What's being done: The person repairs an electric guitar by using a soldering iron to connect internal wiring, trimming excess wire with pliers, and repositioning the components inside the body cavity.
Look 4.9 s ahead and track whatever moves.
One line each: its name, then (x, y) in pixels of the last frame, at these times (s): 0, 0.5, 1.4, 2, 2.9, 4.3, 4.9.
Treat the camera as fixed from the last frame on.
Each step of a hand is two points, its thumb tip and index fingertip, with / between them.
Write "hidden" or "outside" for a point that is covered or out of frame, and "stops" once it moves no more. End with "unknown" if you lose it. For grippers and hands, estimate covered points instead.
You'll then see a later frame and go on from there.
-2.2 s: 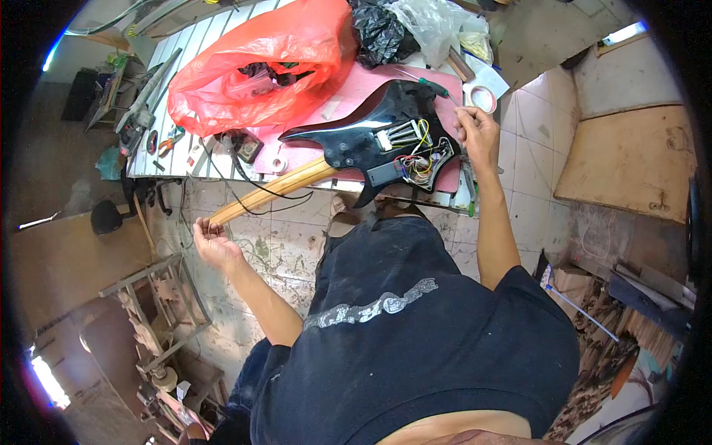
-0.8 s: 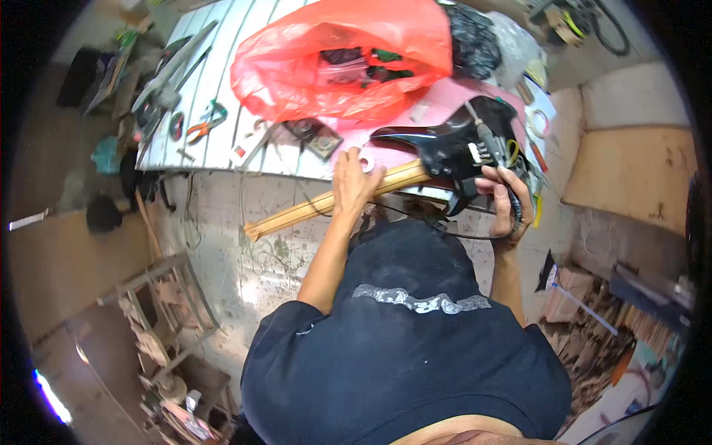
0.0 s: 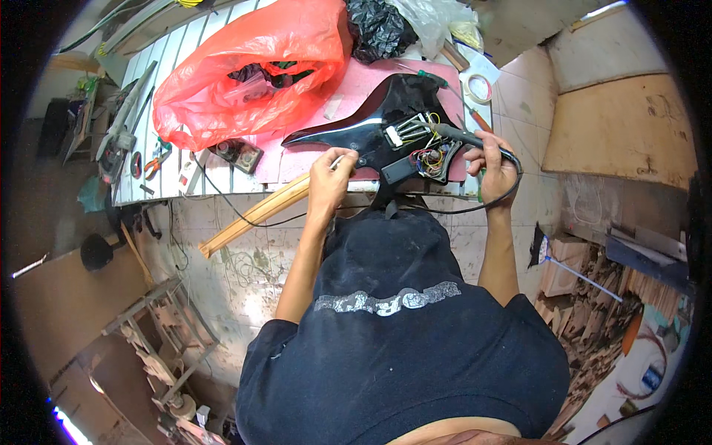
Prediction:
black corded soldering iron: (462, 136) (447, 127) hidden hidden (437, 124) (435, 123) (443, 114)
small white solder spool: (339, 162) (359, 159) (367, 151) (367, 152) (370, 151) stops
left hand: (351, 156)/(354, 158) (375, 152)/(368, 154) (378, 142)/(369, 142) stops
right hand: (490, 139)/(477, 134) (465, 116)/(452, 120) unknown

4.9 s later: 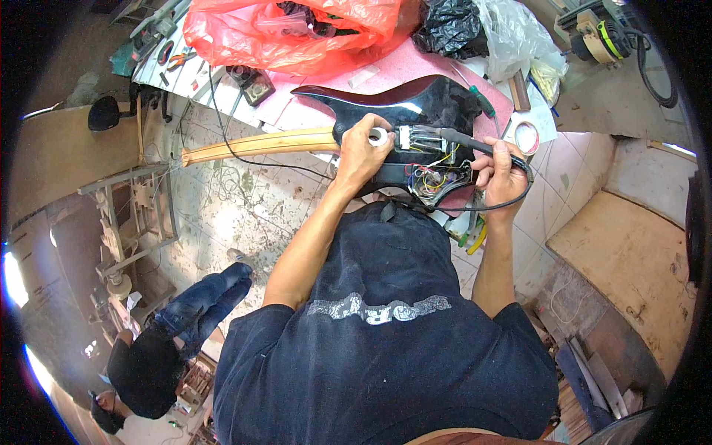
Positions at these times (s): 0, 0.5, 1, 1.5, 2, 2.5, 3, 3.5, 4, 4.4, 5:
black corded soldering iron: (467, 141) (478, 140) (489, 144) (490, 144) (488, 141) (479, 143) (475, 136) (471, 124) (476, 124) stops
small white solder spool: (378, 137) (281, 110) (275, 114) stops
left hand: (393, 133)/(384, 127) (294, 106)/(280, 100) (336, 119)/(323, 114) (404, 147)/(398, 141) (404, 146)/(397, 146) (397, 146)/(389, 148) (398, 152)/(391, 154) (400, 155)/(393, 156) (397, 155)/(390, 150) (398, 154)/(391, 150) (396, 148)/(388, 151)
right hand: (498, 141)/(483, 139) (518, 150)/(500, 142) (531, 158)/(513, 149) (533, 156)/(514, 148) (530, 150)/(510, 144) (516, 147)/(499, 142) (505, 135)/(491, 131) (504, 121)/(489, 118) unknown

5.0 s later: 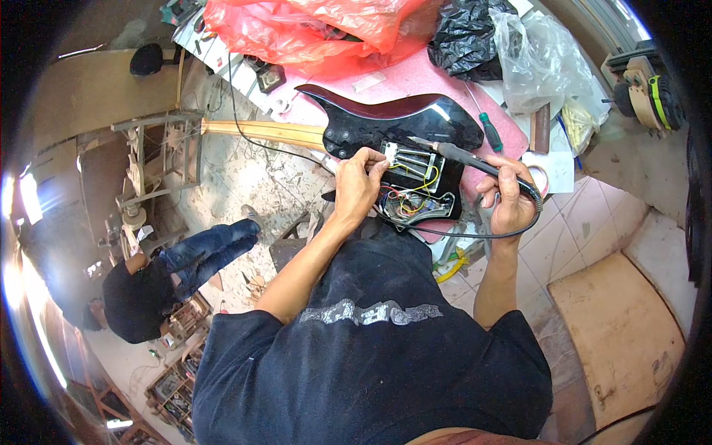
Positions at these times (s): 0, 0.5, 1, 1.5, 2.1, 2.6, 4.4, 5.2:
black corded soldering iron: (467, 158) (459, 154) (451, 155) (443, 156) stops
left hand: (386, 162)/(378, 162) (389, 165)/(378, 162) (389, 165)/(384, 162) (384, 165)/(365, 167) stops

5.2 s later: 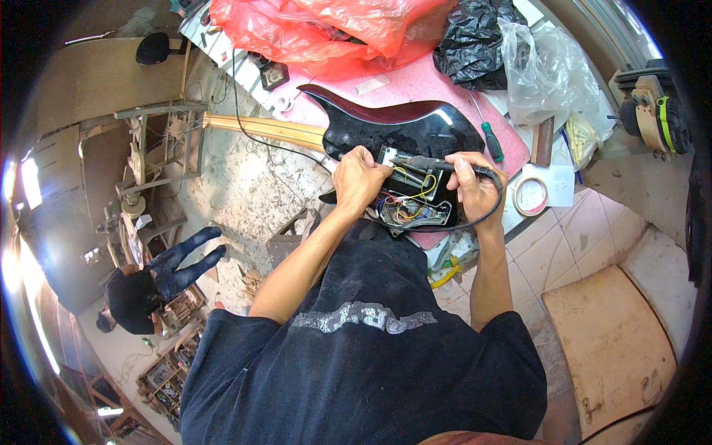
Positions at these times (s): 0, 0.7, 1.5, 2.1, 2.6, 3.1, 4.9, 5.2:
black corded soldering iron: (438, 165) (449, 161) (446, 160) (458, 161) (450, 184) (440, 184) hidden (442, 165)
small white solder spool: (284, 103) (284, 103) (284, 103) (287, 98) (292, 123) (354, 143) (377, 145) (376, 144)
left hand: (384, 169)/(367, 170) (385, 170)/(369, 170) (386, 169)/(370, 170) (294, 105)/(278, 92) (304, 129)/(299, 105) (365, 149)/(373, 130) (388, 145)/(396, 129) (389, 147)/(395, 130)
right hand: (460, 158)/(449, 160) (476, 160)/(464, 156) (477, 158)/(466, 154) (505, 189)/(492, 171) (487, 207)/(476, 191) (464, 189)/(455, 181) unknown

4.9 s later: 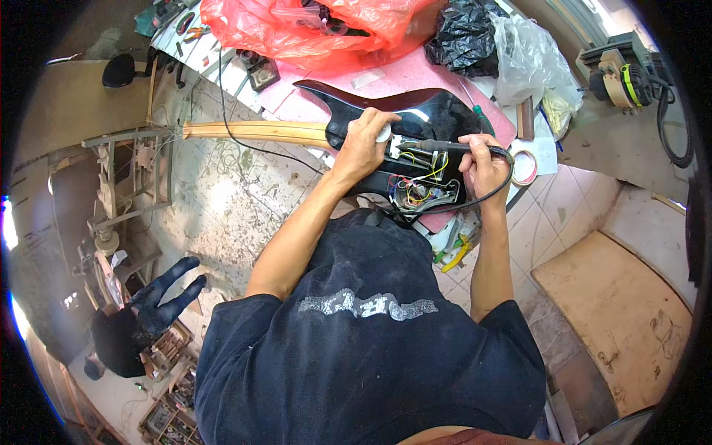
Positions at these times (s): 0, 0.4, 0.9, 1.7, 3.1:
small white solder spool: (383, 132) (382, 132) (384, 134) (387, 138) (290, 109)
left hand: (389, 135)/(396, 118) (390, 136)/(396, 119) (391, 136)/(397, 120) (389, 141)/(402, 125) (346, 121)/(341, 106)

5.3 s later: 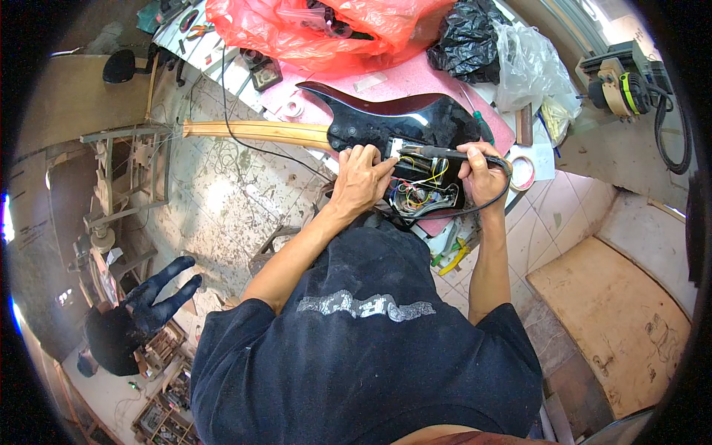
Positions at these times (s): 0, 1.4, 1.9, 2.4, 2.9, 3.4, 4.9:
black corded soldering iron: (447, 154) (495, 158) (511, 212) (512, 247) stops
left hand: (391, 172)/(396, 160) (387, 171)/(392, 160) (400, 205)/(405, 199) (403, 192)/(402, 186) (409, 182)/(408, 175) (410, 185)/(409, 177) (400, 158)/(408, 157)
right hand: (470, 149)/(459, 149) (531, 183)/(519, 168) (535, 251)/(529, 231) (527, 286)/(524, 266) (532, 288)/(530, 267) (534, 283)/(532, 261) (536, 283)/(532, 264)

